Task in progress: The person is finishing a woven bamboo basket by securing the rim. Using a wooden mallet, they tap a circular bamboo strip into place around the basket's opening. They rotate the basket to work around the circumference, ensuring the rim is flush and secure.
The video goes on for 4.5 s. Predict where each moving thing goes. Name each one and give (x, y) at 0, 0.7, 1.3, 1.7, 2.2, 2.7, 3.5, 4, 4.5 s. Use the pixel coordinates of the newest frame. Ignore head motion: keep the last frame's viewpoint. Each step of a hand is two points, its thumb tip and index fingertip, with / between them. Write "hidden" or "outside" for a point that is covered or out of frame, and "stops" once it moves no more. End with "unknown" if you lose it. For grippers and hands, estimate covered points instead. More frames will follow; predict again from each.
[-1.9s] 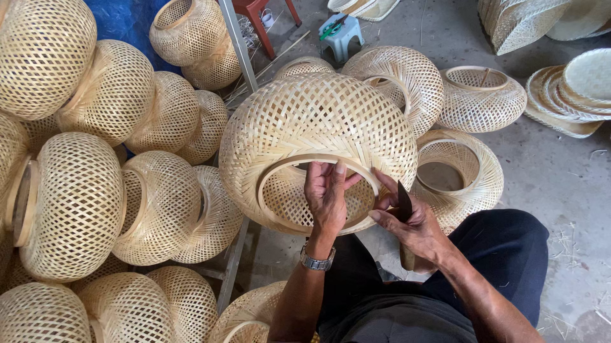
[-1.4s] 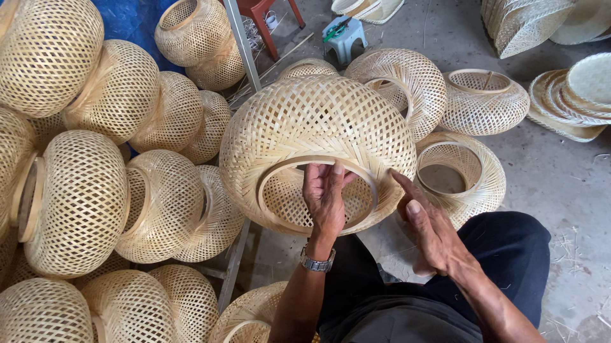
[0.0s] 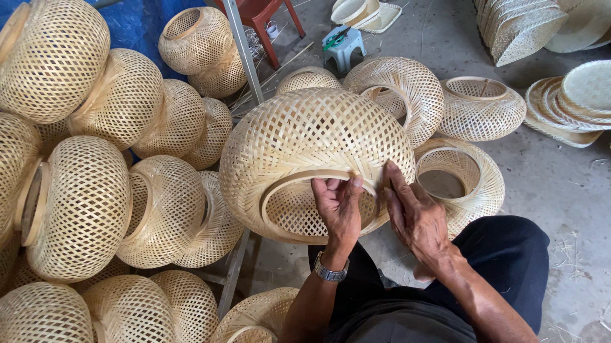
round woven bamboo basket: (318, 164) (315, 165) (316, 176) (315, 173) (315, 174) (316, 176) (315, 179) (339, 178) (329, 170)
wooden-handled knife: (405, 224) (432, 238) (426, 230) (460, 237) (452, 236) (450, 238) (449, 214) (459, 219) (451, 226)
left hand: (357, 180)/(333, 163) (344, 179)/(320, 157) (347, 181)/(330, 157) (359, 188)/(339, 161) (361, 188)/(343, 162) (365, 191)/(347, 168) (366, 195)/(346, 168) (324, 189)/(322, 165) (338, 175)/(331, 161)
right hand: (389, 196)/(394, 164) (427, 187)/(418, 172) (401, 212)/(405, 187) (402, 212)/(407, 205) (403, 206)/(410, 202) (392, 208)/(407, 214) (403, 199)/(424, 154) (415, 211)/(432, 153) (415, 213)/(439, 180)

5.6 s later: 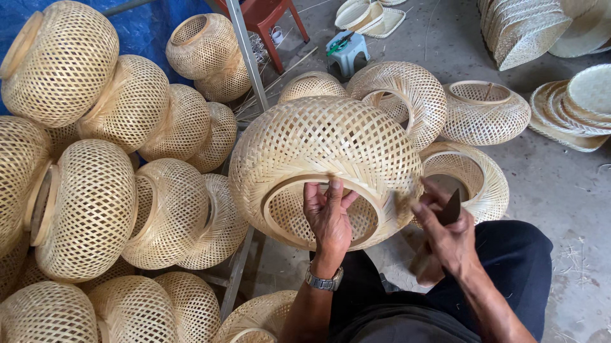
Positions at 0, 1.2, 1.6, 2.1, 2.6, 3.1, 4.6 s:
round woven bamboo basket: (326, 172) (317, 179) (321, 180) (323, 181) (320, 184) (314, 194) (317, 185)
wooden-handled knife: (437, 232) (435, 265) (419, 237) (413, 236) (407, 234) (405, 232) (427, 220)
left hand: (335, 183)/(327, 168) (352, 183)/(317, 160) (359, 191)/(323, 167) (364, 192)/(328, 168) (365, 193)/(322, 171) (371, 195)/(332, 179) (352, 196)/(314, 174)
right hand: (414, 210)/(425, 185) (437, 227)/(424, 227) (405, 228)/(398, 204) (398, 219)/(403, 211) (392, 216)/(397, 208) (389, 213)/(396, 205) (401, 200)/(387, 209)

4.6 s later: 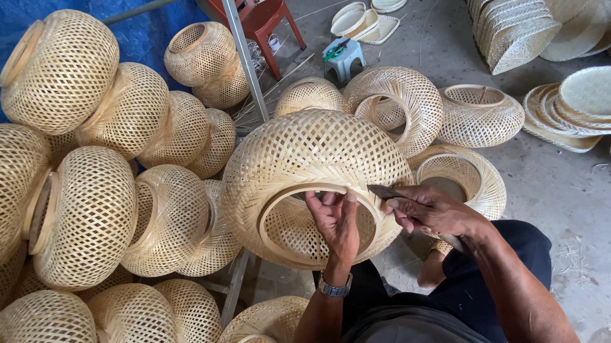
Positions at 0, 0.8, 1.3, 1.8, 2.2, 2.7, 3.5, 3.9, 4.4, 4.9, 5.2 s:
round woven bamboo basket: (317, 187) (318, 188) (316, 188) (326, 186) (335, 187) (325, 184) (327, 189) (324, 194) (321, 195) (326, 191) (328, 191)
wooden-handled knife: (425, 219) (416, 247) (413, 248) (440, 218) (449, 223) (453, 240) (422, 250) (417, 251) (433, 238) (429, 217) (429, 217)
left hand: (351, 197)/(314, 176) (359, 197)/(312, 178) (359, 196)/(314, 176) (376, 199)/(330, 175) (316, 198)/(315, 185) (337, 183)/(330, 170) (357, 193)/(350, 184) (365, 198)/(356, 187) (361, 198)/(350, 185) (346, 195)/(340, 182) (343, 194)/(334, 178)
right hand: (399, 200)/(385, 209) (386, 226)/(372, 195) (380, 232)/(369, 195) (399, 216)/(418, 160) (411, 215)/(427, 166) (455, 195)/(438, 195) (398, 221)/(406, 219) (398, 225)/(403, 219) (403, 208)/(393, 199) (395, 207)/(404, 228) (399, 214)/(387, 200)

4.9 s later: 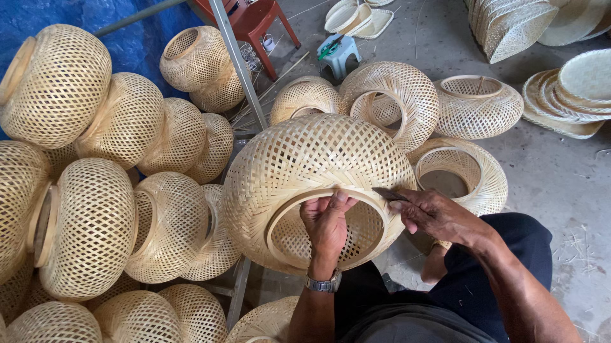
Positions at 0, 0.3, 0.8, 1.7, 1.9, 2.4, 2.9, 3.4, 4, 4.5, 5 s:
wooden-handled knife: (425, 212) (425, 213) (427, 216) (421, 244) (410, 239) (444, 220) (439, 223) (460, 239) (423, 223) (429, 231) (444, 225)
left hand: (340, 195)/(333, 183) (337, 195)/(326, 178) (334, 195)/(326, 179) (353, 198)/(327, 182) (353, 197)/(323, 180) (353, 197)/(321, 178) (363, 201)/(322, 171) (369, 204)/(331, 171) (373, 204)/(336, 173) (370, 203)/(334, 173) (370, 202)/(329, 177)
right hand: (391, 204)/(401, 224) (394, 211)/(383, 197) (393, 216)/(385, 209) (387, 219)/(376, 200) (387, 222)/(380, 203) (410, 199)/(423, 163) (414, 184)/(417, 159) (400, 219)/(409, 214) (398, 211)/(407, 214) (400, 223)/(395, 222) (408, 201)/(417, 167)

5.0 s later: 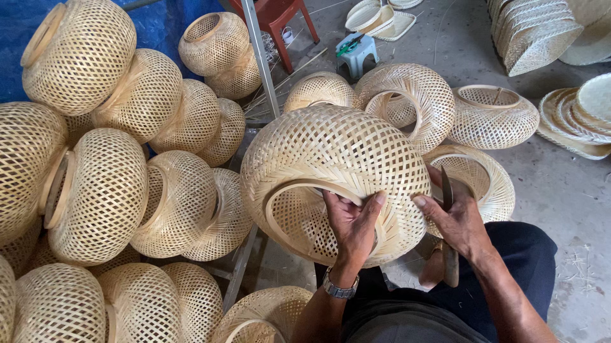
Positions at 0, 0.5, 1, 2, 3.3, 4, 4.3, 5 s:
round woven bamboo basket: (335, 185) (341, 186) (332, 183) (319, 169) (332, 165) (343, 167) (345, 168) (326, 174)
wooden-handled knife: (449, 229) (454, 233) (453, 247) (405, 217) (487, 174) (480, 186) (471, 193) (414, 244)
left hand: (379, 199)/(339, 171) (353, 200)/(350, 179) (327, 167)/(325, 150) (347, 173)/(348, 162) (361, 171)/(360, 152) (366, 160)/(370, 148) (364, 160)/(368, 149) (358, 174)/(355, 161)
right hand: (415, 202)/(426, 170) (423, 203)/(432, 174) (423, 215)/(427, 195) (386, 211)/(394, 175) (463, 149)/(471, 121) (408, 189)/(380, 161) (405, 197)/(379, 175) (393, 204)/(395, 172)

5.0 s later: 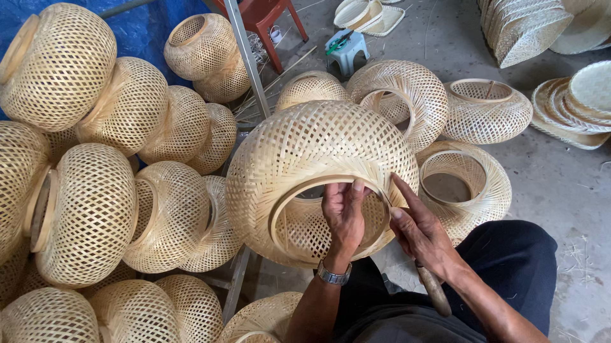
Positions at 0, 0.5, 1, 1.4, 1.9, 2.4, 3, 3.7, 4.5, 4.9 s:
round woven bamboo basket: (323, 182) (319, 191) (316, 200) (310, 190) (319, 184) (337, 182) (341, 183) (341, 183) (335, 183) (333, 182)
wooden-handled knife: (417, 254) (429, 264) (420, 261) (448, 251) (459, 238) (492, 194) (492, 183) (478, 252) (429, 219) (420, 223)
left hand: (356, 182)/(353, 168) (370, 196)/(366, 185) (378, 198)/(371, 187) (347, 185)/(339, 170) (329, 168)/(331, 156) (360, 164)/(363, 155) (367, 165)/(369, 154) (361, 161)/(363, 152) stops
right hand: (394, 213)/(395, 178) (392, 213)/(397, 181) (394, 214)/(391, 188) (429, 204)/(431, 183) (430, 211)/(430, 182) (415, 202)/(389, 167) (417, 198)/(387, 171) (415, 276)/(384, 248) (395, 203)/(385, 169) (396, 205)/(393, 177)

